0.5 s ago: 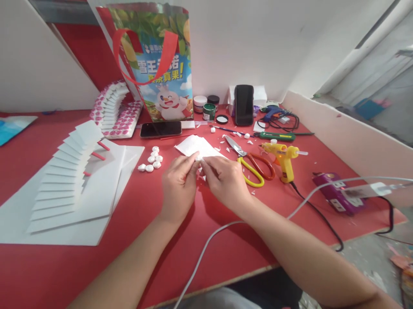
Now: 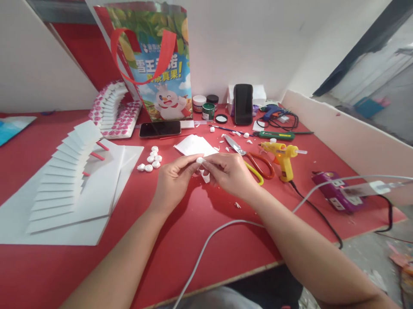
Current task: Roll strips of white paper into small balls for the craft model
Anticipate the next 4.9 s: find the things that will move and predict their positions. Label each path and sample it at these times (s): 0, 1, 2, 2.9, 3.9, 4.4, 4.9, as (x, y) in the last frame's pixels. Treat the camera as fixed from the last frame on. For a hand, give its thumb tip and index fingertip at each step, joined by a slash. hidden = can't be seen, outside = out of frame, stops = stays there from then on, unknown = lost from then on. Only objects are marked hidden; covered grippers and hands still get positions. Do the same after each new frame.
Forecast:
right hand: (200, 162)/(200, 174) (200, 162)/(203, 169) (199, 162)/(209, 162) (198, 164)/(199, 164) (194, 162)/(203, 170) (201, 164)/(201, 175) (204, 164)/(204, 175)

